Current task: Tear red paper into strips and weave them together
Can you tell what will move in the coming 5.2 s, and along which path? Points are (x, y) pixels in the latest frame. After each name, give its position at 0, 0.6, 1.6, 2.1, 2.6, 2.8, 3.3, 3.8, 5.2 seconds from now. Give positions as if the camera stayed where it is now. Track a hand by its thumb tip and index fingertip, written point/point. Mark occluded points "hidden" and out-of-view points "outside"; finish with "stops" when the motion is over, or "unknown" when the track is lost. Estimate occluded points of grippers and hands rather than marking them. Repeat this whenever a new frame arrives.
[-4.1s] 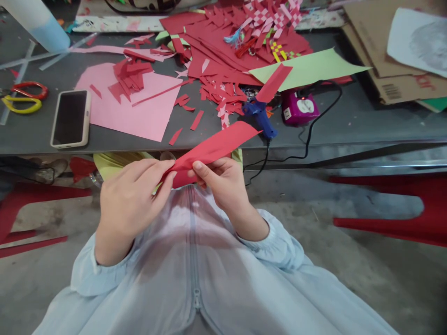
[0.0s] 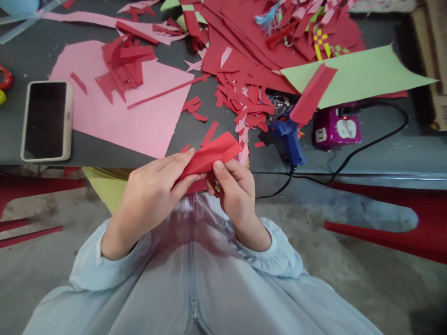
red paper sheet: (198, 165) (198, 168) (196, 173) (166, 159) (151, 147) (155, 157) (171, 160) (173, 136) (175, 128)
left hand: (194, 174)/(196, 154) (183, 168)/(190, 163) (145, 178)/(157, 162) (119, 87)/(126, 111) (169, 66)/(155, 79) (176, 87)/(160, 94) (183, 92)/(172, 104) (186, 88)/(182, 101) (184, 90)/(184, 100)
right hand: (214, 163)/(212, 183) (220, 156)/(212, 175) (256, 136)/(245, 156) (219, 132)/(210, 139) (193, 89)/(189, 87) (183, 102)/(193, 95) (189, 92)/(192, 95) (185, 78)/(187, 84) (183, 76)/(192, 93)

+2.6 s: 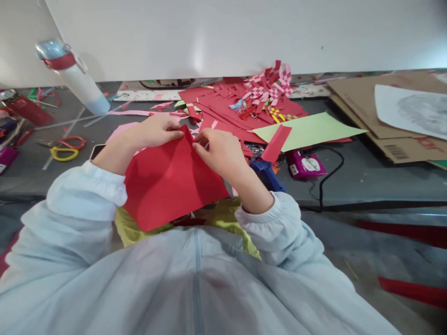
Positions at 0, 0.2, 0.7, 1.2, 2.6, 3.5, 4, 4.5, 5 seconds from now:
red paper sheet: (170, 180) (171, 187) (183, 189) (185, 172) stops
left hand: (183, 135)/(175, 141) (187, 144)/(177, 148) (191, 146)/(184, 153) (193, 144)/(190, 151) (192, 145)/(192, 150) (193, 147)/(190, 153) (192, 147)/(189, 153) (193, 152)/(174, 153) (194, 152)/(172, 148)

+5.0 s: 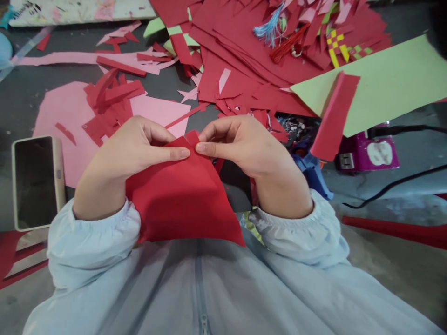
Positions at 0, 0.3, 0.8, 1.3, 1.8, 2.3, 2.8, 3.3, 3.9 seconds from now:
red paper sheet: (182, 195) (183, 196) (183, 196) (183, 196) (182, 196) (183, 196) (177, 201) (159, 155) (151, 133)
left hand: (190, 154)/(148, 155) (189, 154)/(153, 161) (188, 155)/(149, 158) (188, 153)/(160, 162) (187, 153)/(151, 159) (185, 153)/(162, 162) (180, 147)/(170, 151) unknown
right hand: (188, 154)/(199, 151) (188, 154)/(198, 150) (191, 158)/(198, 153) (192, 156)/(201, 151) (193, 160)/(202, 155) (195, 163)/(201, 158) (200, 174)/(196, 170) (233, 101)/(213, 113) (223, 94)/(213, 104)

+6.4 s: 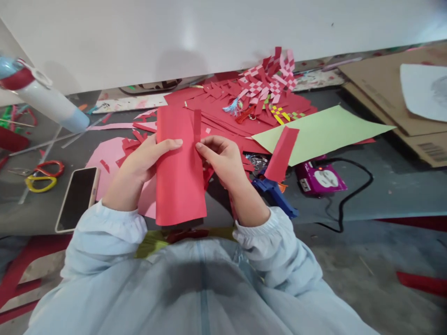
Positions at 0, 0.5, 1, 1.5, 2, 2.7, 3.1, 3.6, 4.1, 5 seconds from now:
red paper sheet: (180, 166) (170, 171) (169, 173) (172, 170) (173, 171) (175, 171) (176, 171) (175, 170) (175, 168) (177, 165)
left hand: (185, 142)/(183, 139) (175, 146)/(172, 139) (178, 151)/(174, 143) (181, 150)/(176, 142) (182, 148)/(175, 141) (183, 148)/(177, 142) (182, 147)/(175, 143) (182, 146)/(175, 143) (182, 144)/(174, 142) (183, 150)/(177, 142)
right hand: (193, 143)/(199, 148) (180, 153)/(188, 156) (179, 149)/(189, 152) (181, 148)/(190, 152) (180, 147)/(190, 154) (181, 149)/(189, 155) (181, 149)/(190, 155) (181, 151)/(189, 156) (181, 155)/(189, 157) (182, 151)/(190, 155)

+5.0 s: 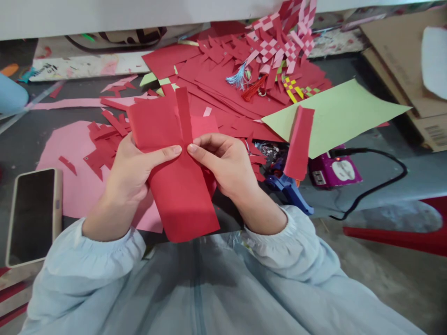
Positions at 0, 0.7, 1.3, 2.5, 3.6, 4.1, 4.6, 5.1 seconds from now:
red paper sheet: (175, 167) (176, 169) (174, 167) (172, 160) (169, 158) (170, 155) (168, 149) (167, 147)

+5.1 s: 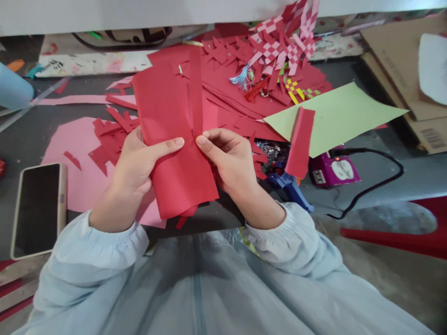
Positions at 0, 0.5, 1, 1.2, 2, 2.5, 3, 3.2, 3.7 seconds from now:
red paper sheet: (173, 142) (171, 139) (170, 136) (169, 136) (172, 126) (168, 120) (166, 118) (165, 118) (160, 117)

